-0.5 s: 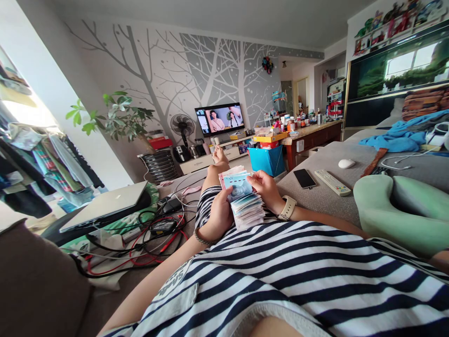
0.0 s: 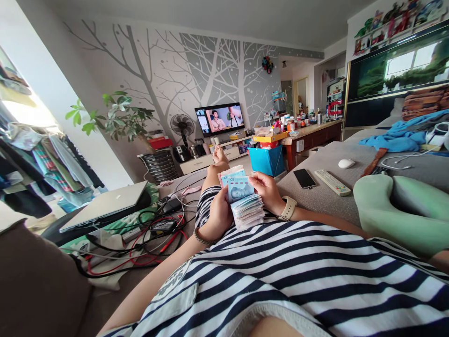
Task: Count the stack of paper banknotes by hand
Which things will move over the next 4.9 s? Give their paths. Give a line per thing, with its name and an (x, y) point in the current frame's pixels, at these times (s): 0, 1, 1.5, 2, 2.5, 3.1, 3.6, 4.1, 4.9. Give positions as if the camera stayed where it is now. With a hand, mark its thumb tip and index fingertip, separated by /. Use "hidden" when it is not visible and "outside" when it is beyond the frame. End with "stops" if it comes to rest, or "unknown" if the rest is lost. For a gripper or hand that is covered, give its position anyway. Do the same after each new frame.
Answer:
left hand: (231, 186)/(235, 182) (234, 186)/(238, 182) (231, 185)/(237, 180) (232, 186)/(236, 182) (232, 187)/(235, 186) (233, 189)/(235, 188) (233, 190)/(236, 194) (234, 190)/(238, 190) (236, 187)/(238, 184)

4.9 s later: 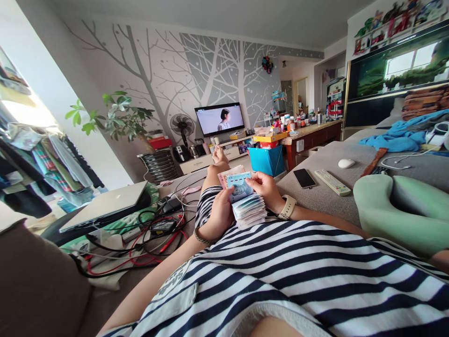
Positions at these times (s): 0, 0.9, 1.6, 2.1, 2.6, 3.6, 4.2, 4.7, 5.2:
left hand: (236, 187)/(238, 184) (233, 185)/(237, 183) (234, 185)/(235, 187) (234, 190)/(234, 193) (234, 191)/(233, 198) (236, 189)/(237, 185) (232, 187)/(235, 186) stops

